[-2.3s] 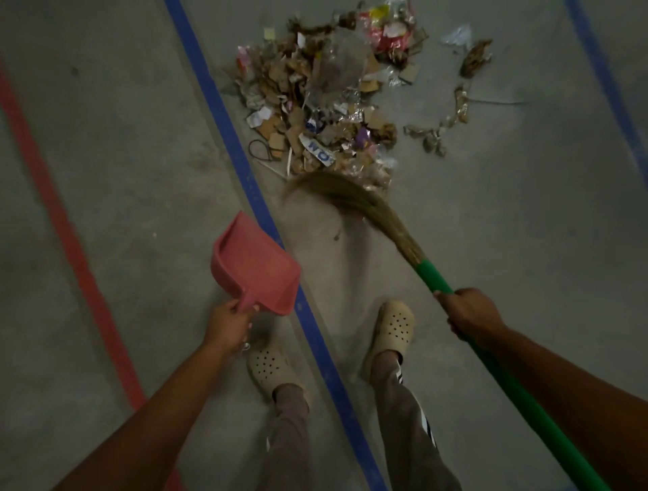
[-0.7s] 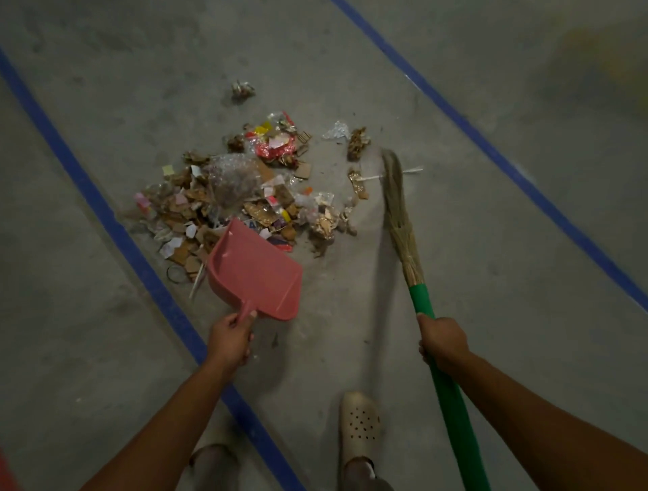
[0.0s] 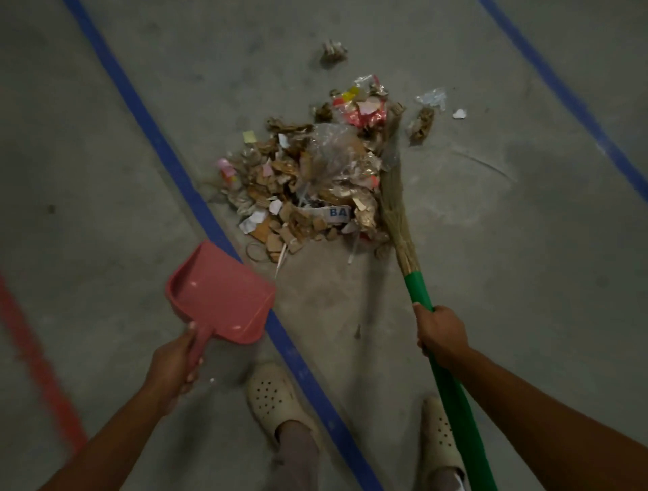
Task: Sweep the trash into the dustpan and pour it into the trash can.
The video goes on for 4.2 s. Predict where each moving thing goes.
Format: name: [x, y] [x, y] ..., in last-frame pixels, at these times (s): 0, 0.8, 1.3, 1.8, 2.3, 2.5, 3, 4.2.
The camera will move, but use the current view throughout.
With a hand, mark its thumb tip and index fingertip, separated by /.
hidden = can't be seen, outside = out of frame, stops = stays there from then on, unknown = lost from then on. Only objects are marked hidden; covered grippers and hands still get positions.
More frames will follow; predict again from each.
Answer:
pink plastic dustpan: [220, 295] [234, 245] [234, 246] [253, 260] [346, 486] hidden hidden hidden
grass broom with green handle: [414, 280] [361, 263] [307, 266] [344, 290] outside hidden hidden hidden
pile of cardboard scraps and wrappers: [309, 182] [259, 162] [245, 175] [250, 190] [299, 245] [407, 372] hidden hidden
left hand: [194, 321]/[203, 350] [202, 264]/[200, 284] [221, 251]/[211, 273] [243, 275]/[237, 301] outside unknown
right hand: [417, 304]/[420, 325] [363, 286]/[369, 312] [314, 278]/[326, 303] [362, 304]/[382, 330] outside unknown

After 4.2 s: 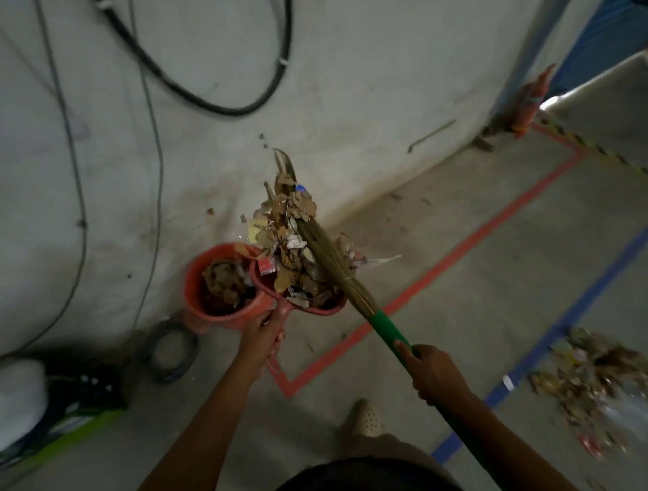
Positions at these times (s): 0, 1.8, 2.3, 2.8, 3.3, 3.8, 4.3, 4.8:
pink plastic dustpan: [297, 284] hidden [187, 294] [164, 280] [219, 269] [297, 313] [341, 331] [419, 327]
grass broom with green handle: [381, 322] [249, 256] [256, 276] [245, 288] [298, 321] [343, 376] [415, 407] [462, 415]
pile of cardboard scraps and wrappers: [296, 253] [220, 276] [324, 298] [496, 334] stops
right hand: [396, 342]/[405, 367] [257, 258]/[265, 267] [268, 280]/[282, 288] [257, 294]/[268, 308] [301, 336]/[301, 358] [342, 389]/[345, 404] [408, 416]/[403, 430] [457, 430]/[453, 444]

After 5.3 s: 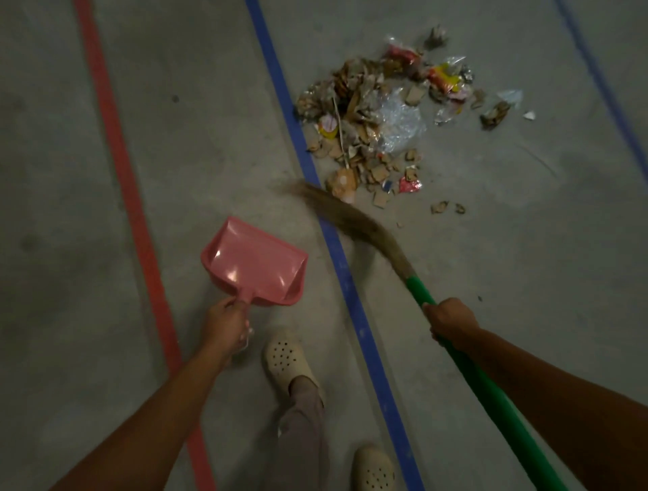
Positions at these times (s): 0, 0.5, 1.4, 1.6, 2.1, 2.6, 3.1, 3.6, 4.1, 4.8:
pink plastic dustpan: [254, 263] [296, 144] [299, 75] [323, 66] [364, 51] outside outside hidden hidden hidden
grass broom with green handle: [414, 285] [456, 179] [433, 109] [411, 101] [397, 99] [541, 12] outside hidden hidden hidden
pile of cardboard scraps and wrappers: [370, 116] [384, 56] [375, 70] [366, 66] [378, 43] outside outside hidden hidden hidden
left hand: [251, 287]/[250, 309] [284, 160]/[277, 186] [278, 71]/[265, 84] [306, 64]/[289, 75] [355, 55]/[343, 64] outside outside unknown
right hand: [427, 307]/[435, 325] [464, 204]/[463, 226] [437, 119]/[429, 138] [414, 111]/[411, 129] [403, 104]/[401, 126] [569, 17]/[552, 71] outside unknown

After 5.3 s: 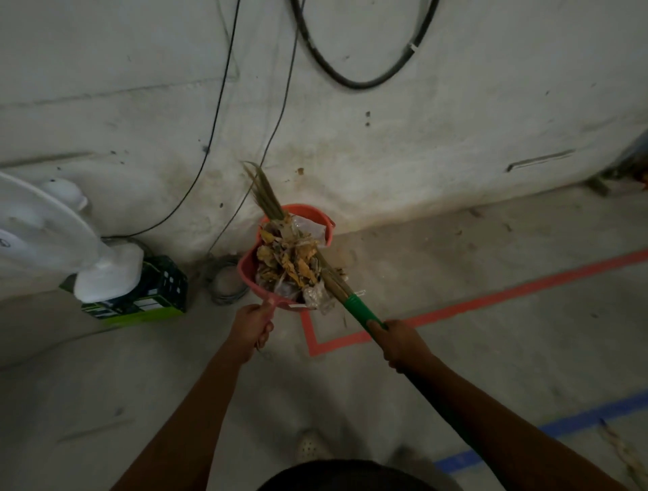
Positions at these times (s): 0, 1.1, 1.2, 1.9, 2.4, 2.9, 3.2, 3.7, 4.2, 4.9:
pink plastic dustpan: [282, 276] [279, 215] [277, 220] [290, 241] [274, 228] [269, 200] [270, 188] [269, 189] [303, 197] [560, 235]
grass broom with green handle: [353, 304] [318, 216] [316, 220] [323, 230] [328, 204] [331, 191] [327, 191] [331, 206] [369, 236] [630, 358]
pile of cardboard scraps and wrappers: [292, 259] [282, 201] [282, 206] [295, 219] [292, 204] [435, 332] [519, 407] outside stops
left hand: [273, 298]/[269, 320] [272, 232]/[273, 238] [272, 235]/[274, 240] [294, 239]/[287, 250] [287, 217]/[268, 220] [274, 180]/[270, 184] [272, 199]/[266, 202] [268, 194]/[265, 205] [303, 206]/[295, 223] [540, 251]/[520, 263]
right hand: [370, 321]/[380, 345] [327, 221]/[333, 232] [324, 224]/[329, 233] [327, 232]/[334, 240] [334, 206]/[343, 215] [339, 190]/[349, 196] [332, 191]/[344, 199] [338, 208]/[350, 222] [374, 246]/[376, 268] [624, 380]/[591, 397]

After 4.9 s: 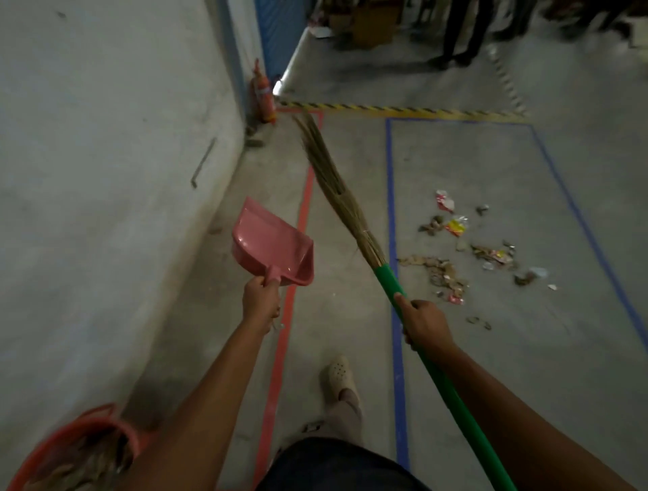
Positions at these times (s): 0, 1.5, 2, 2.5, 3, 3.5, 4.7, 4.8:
pink plastic dustpan: [272, 244] [418, 203] [412, 241] [436, 268] [453, 266] [472, 276] [476, 240] [477, 237]
grass broom with green handle: [385, 275] [468, 261] [467, 300] [488, 342] [514, 336] [537, 348] [533, 300] [542, 303]
pile of cardboard scraps and wrappers: [461, 263] [461, 263] [462, 270] [476, 265] [498, 257] [499, 259] [486, 252] [481, 248]
left hand: [277, 266]/[278, 289] [413, 223]/[415, 223] [401, 255]/[404, 254] [426, 279]/[429, 279] [440, 279]/[443, 278] [457, 288]/[460, 287] [460, 251]/[462, 251] [461, 249]/[462, 249]
right hand: [398, 293]/[401, 319] [470, 269]/[475, 280] [468, 309]/[468, 318] [496, 350]/[501, 361] [522, 347]/[525, 357] [542, 357]/[544, 370] [523, 308]/[527, 312] [529, 310]/[530, 315]

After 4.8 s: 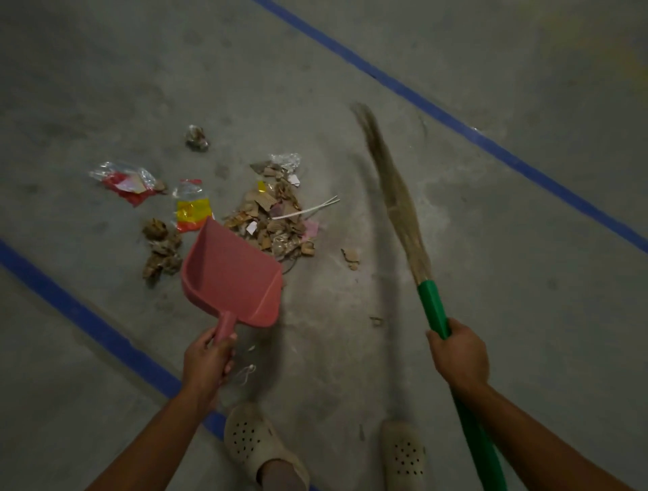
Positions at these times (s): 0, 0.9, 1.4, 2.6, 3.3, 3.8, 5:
pink plastic dustpan: [232, 274] [210, 286] [184, 279] outside outside outside [186, 218]
grass broom with green handle: [428, 290] [430, 364] [317, 438] [99, 368] [35, 241] [44, 260] [228, 315]
pile of cardboard scraps and wrappers: [269, 218] [269, 218] [269, 218] [212, 232] [149, 201] [158, 199] [243, 226]
left hand: [233, 339]/[236, 334] [187, 348]/[192, 348] [144, 333]/[153, 330] outside outside outside [140, 208]/[133, 216]
right hand: [432, 331]/[438, 336] [431, 415]/[441, 416] outside [58, 409]/[74, 417] [11, 260]/[24, 275] [5, 289]/outside [213, 335]/[220, 348]

